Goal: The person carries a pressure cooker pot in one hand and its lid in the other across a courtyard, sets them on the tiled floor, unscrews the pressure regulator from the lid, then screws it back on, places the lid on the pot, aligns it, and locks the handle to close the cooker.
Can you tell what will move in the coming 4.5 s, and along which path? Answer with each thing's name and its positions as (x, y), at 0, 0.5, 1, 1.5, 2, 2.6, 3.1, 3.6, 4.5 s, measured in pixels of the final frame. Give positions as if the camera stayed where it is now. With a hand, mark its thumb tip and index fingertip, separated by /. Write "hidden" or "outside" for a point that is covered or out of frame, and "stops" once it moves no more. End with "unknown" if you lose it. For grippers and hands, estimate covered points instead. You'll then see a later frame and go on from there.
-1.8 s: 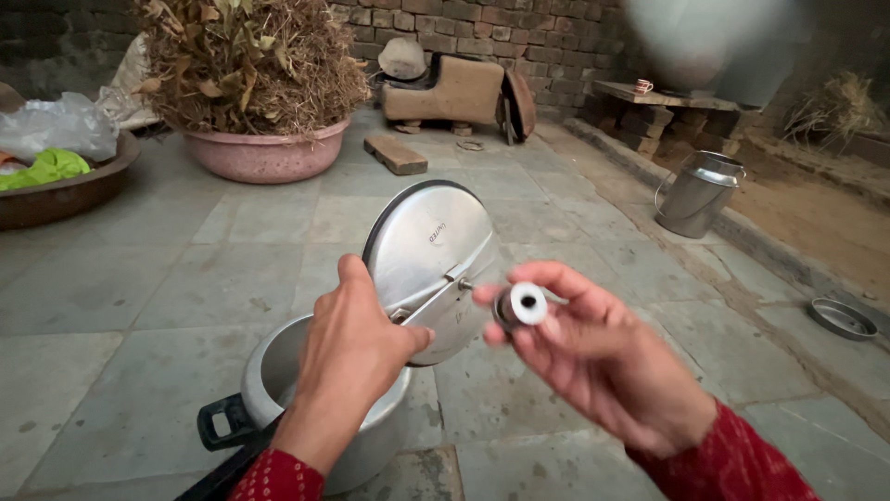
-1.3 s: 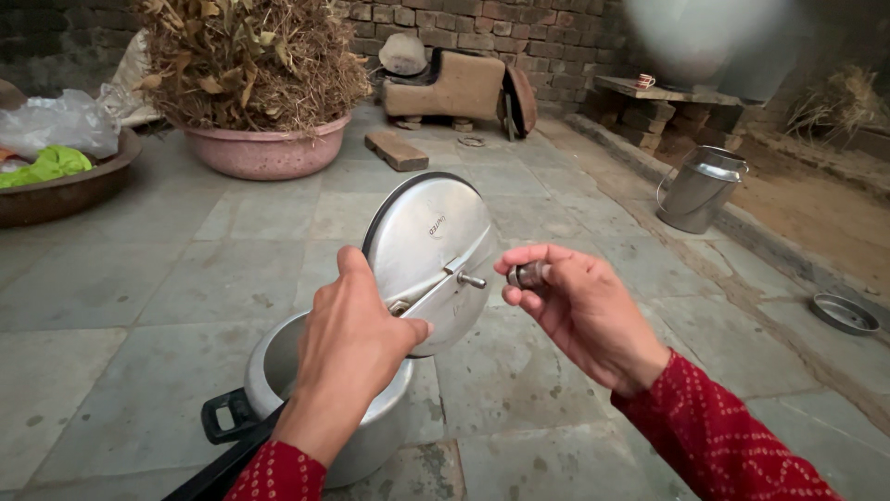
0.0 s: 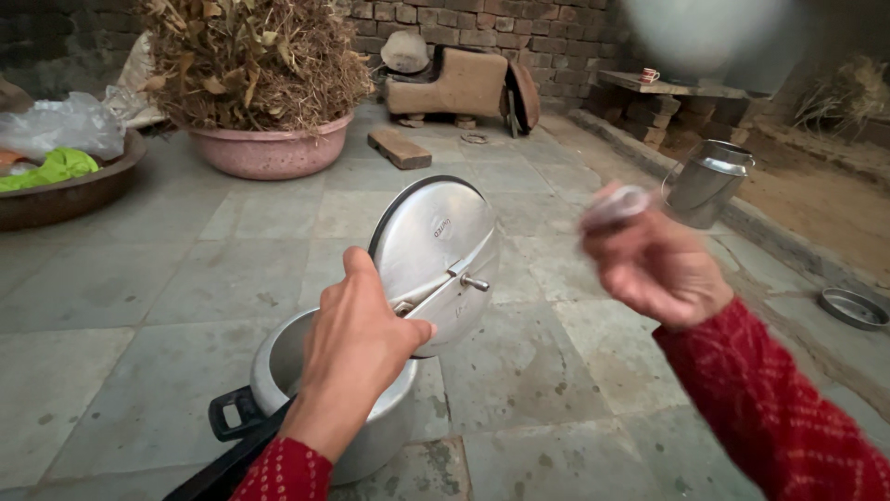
pressure cooker lid: (434, 266) (430, 261) (432, 266) (439, 259) (438, 261) (446, 248) (458, 236) stops
metal pressure regulator: (616, 207) (665, 159) (627, 260) (616, 311) (523, 295) (516, 281) (522, 276) (510, 275) (519, 277)
left hand: (428, 325)/(366, 277) (425, 323)/(362, 274) (427, 327)/(367, 279) (433, 322)/(372, 272) (439, 323)/(377, 275) (436, 317)/(383, 271) (430, 312)/(396, 267) (426, 306)/(396, 260) (422, 306)/(391, 260)
right hand: (586, 236)/(564, 217) (615, 212)/(610, 195) (639, 218)/(626, 233) (606, 285)/(598, 303) (525, 305)/(518, 285) (507, 293)/(506, 264) (510, 289)/(517, 258) (529, 269)/(507, 265) (507, 287)/(506, 261)

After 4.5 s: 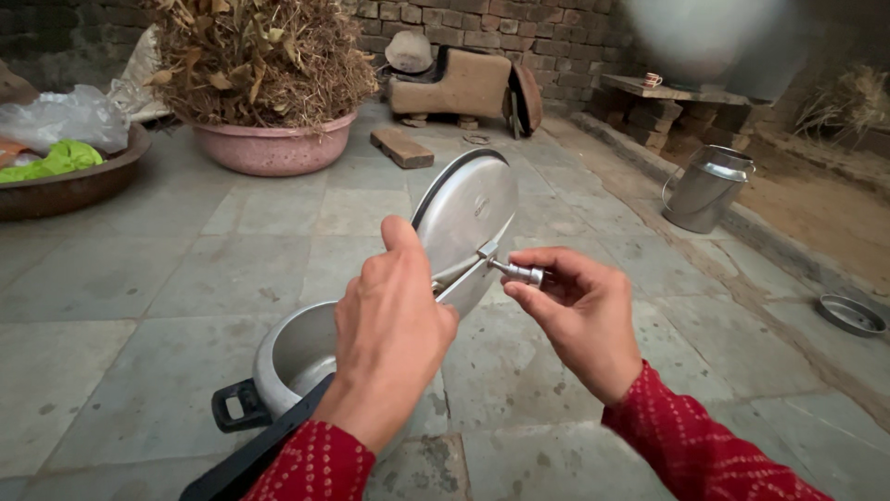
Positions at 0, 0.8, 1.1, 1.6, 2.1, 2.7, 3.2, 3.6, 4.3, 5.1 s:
pressure cooker lid: (464, 234) (452, 252) (461, 243) (443, 256) (443, 258) (446, 255) (447, 250) (453, 246) (447, 242) (432, 236)
metal pressure regulator: (526, 276) (502, 269) (509, 267) (607, 212) (671, 188) (521, 275) (535, 267) (530, 270) (515, 273) (484, 236)
left hand: (430, 302)/(399, 256) (439, 317)/(390, 267) (447, 314)/(399, 261) (430, 319)/(381, 267) (428, 322)/(383, 274) (441, 321)/(385, 274) (444, 316)/(386, 267) (449, 316)/(394, 268) (435, 315)/(386, 269) (434, 277)/(386, 274)
right hand: (514, 285)/(513, 260) (498, 281)/(499, 266) (510, 250)/(522, 270) (634, 209)/(593, 200) (690, 195)/(687, 187) (524, 291)/(515, 266) (528, 286)/(519, 258) (524, 285)/(517, 257) (506, 288)/(508, 251) (547, 230)/(503, 261)

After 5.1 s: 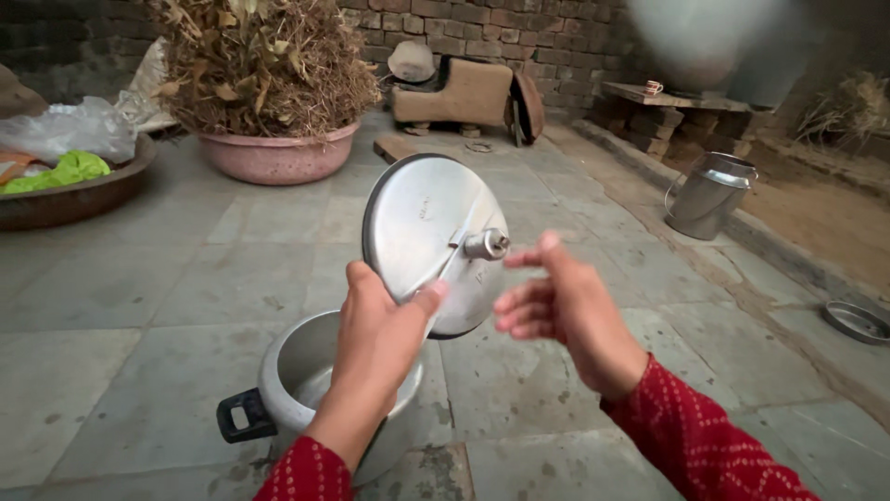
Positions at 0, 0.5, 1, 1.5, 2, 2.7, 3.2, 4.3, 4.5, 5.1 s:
pressure cooker lid: (435, 245) (436, 234) (455, 226) (470, 248) (477, 276) (467, 306) (466, 315) (493, 287) (497, 289) (503, 256)
metal pressure regulator: (487, 245) (465, 202) (478, 199) (491, 217) (489, 248) (486, 273) (486, 283) (513, 257) (515, 258) (526, 227)
pressure cooker pot: (339, 392) (339, 392) (339, 392) (343, 390) (343, 401) (351, 397) (337, 397) (287, 262) (290, 262) (318, 374)
left hand: (437, 286)/(390, 283) (428, 296)/(405, 276) (301, 301)/(299, 310) (369, 428)/(389, 397) (270, 447)/(304, 423) (361, 457)/(429, 463) (359, 418)/(369, 431) (257, 380)/(247, 360) (249, 377)/(242, 359) (328, 380)/(313, 386)
right hand: (550, 238)/(506, 269) (439, 370)/(422, 356) (524, 320)/(520, 334) (527, 316)/(528, 339) (531, 338)/(535, 359) (522, 365)/(524, 377) (523, 373)/(522, 384) (543, 352)/(544, 365) (544, 351)/(545, 365) (551, 331)/(548, 343)

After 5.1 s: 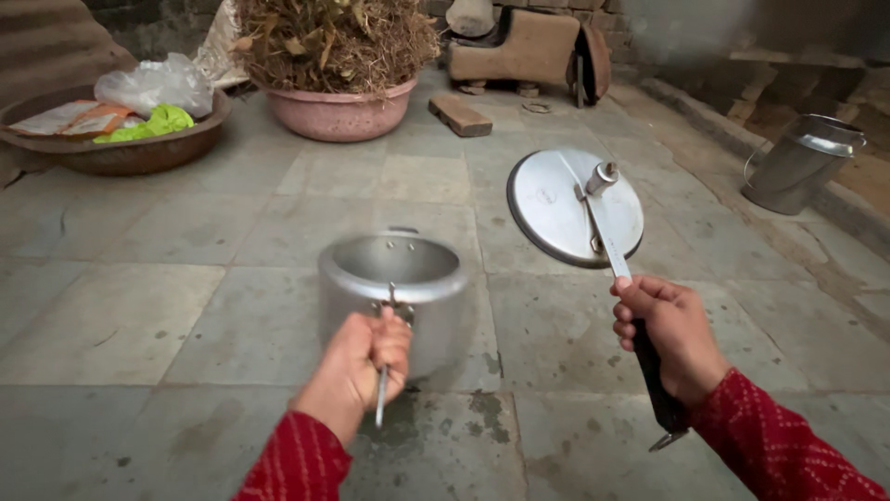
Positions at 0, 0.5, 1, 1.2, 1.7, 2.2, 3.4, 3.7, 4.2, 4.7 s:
pressure cooker lid: (574, 207) (533, 237) (512, 252) (500, 265) (475, 276) (448, 296) (457, 295) (452, 299) (439, 320) (441, 321)
metal pressure regulator: (602, 178) (545, 210) (516, 231) (499, 245) (475, 254) (449, 289) (462, 273) (457, 276) (440, 306) (437, 304)
pressure cooker pot: (394, 303) (435, 300) (436, 309) (436, 313) (438, 318) stops
left hand: (395, 316)/(382, 320) (419, 337)/(410, 360) (429, 348)/(421, 370) (426, 355)/(421, 377) (417, 366)/(412, 388) (419, 365)/(414, 389) (420, 365)/(416, 388) (423, 364)/(420, 387) (422, 365)/(420, 387) (416, 362)/(416, 386)
right hand: (619, 285)/(615, 297) (585, 309)/(585, 325) (563, 322)/(561, 337) (549, 327)/(549, 345) (526, 332)/(527, 349) (509, 355)/(511, 375) (512, 354)/(503, 364) (493, 365)/(490, 374) (507, 327)/(496, 335) (510, 347)/(510, 351)

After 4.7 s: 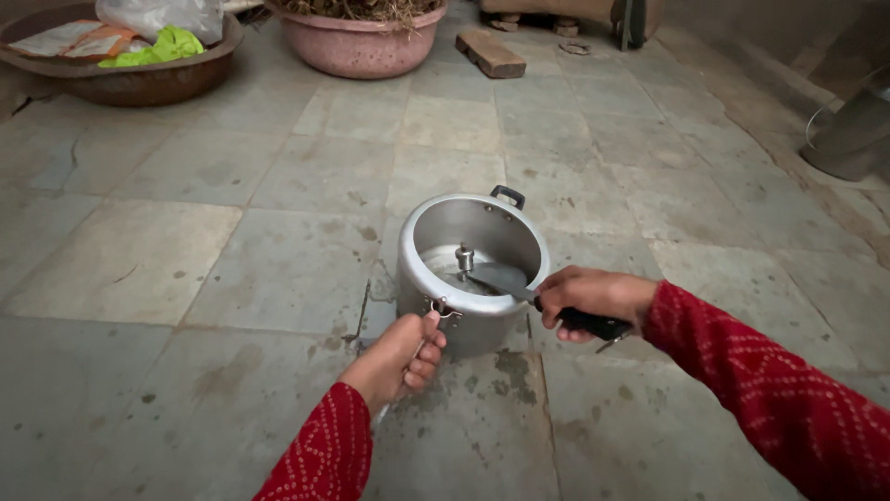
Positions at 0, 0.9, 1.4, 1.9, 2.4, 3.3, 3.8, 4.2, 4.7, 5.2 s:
pressure cooker lid: (467, 276) (463, 246) (467, 248) (471, 246) (469, 245) (470, 254) (471, 249) (473, 247) (477, 246) (476, 239)
metal pressure regulator: (464, 257) (467, 211) (481, 212) (487, 213) (484, 215) (485, 223) (485, 217) (487, 216) (488, 215) (485, 208)
left hand: (438, 317)/(437, 340) (442, 316)/(452, 346) (414, 305)/(412, 341) (433, 308)/(432, 339) (451, 312)/(453, 337) (401, 302)/(392, 334) (427, 306)/(418, 325) (448, 317)/(441, 333) (467, 333)/(470, 349) (473, 309)/(474, 324)
right hand: (541, 308)/(539, 311) (523, 335)/(527, 330) (569, 333)/(572, 327) (565, 336)/(565, 328) (549, 342)/(548, 334) (586, 338)/(585, 328) (574, 336)/(573, 329) (565, 337)/(565, 332) (552, 335)/(554, 334) (536, 324)/(539, 326)

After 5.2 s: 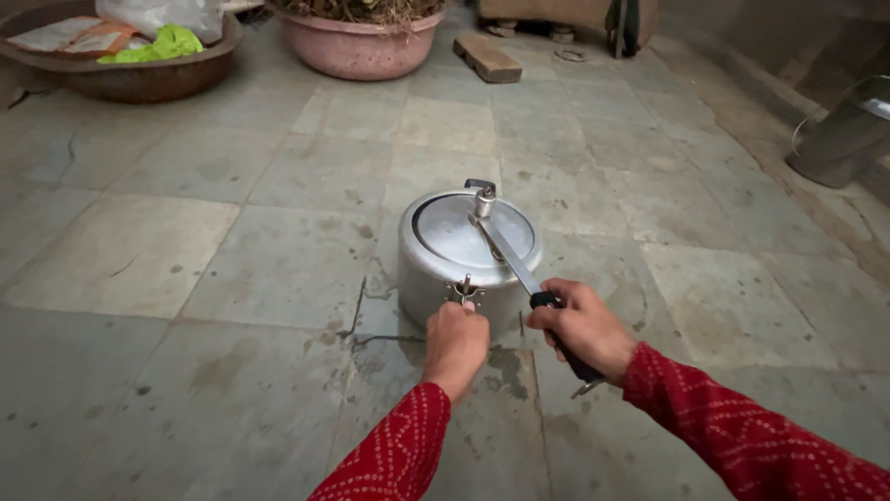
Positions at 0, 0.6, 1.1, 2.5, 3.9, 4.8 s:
pressure cooker lid: (474, 234) (483, 214) (476, 225) (485, 214) (474, 232) (488, 251)
metal pressure regulator: (484, 203) (492, 188) (484, 193) (501, 183) (496, 206) (492, 226)
pressure cooker pot: (469, 264) (478, 244) (476, 250) (479, 248) (476, 253) (486, 254)
left hand: (471, 302)/(471, 318) (487, 291)/(487, 307) (467, 309)/(468, 324) (500, 307)/(501, 306) (474, 307)/(478, 307) (477, 314)/(485, 311)
right hand: (532, 316)/(535, 319) (525, 301)/(527, 300) (534, 285)/(533, 289) (533, 280)/(535, 286) (552, 288)/(551, 293) (568, 268)/(578, 284)

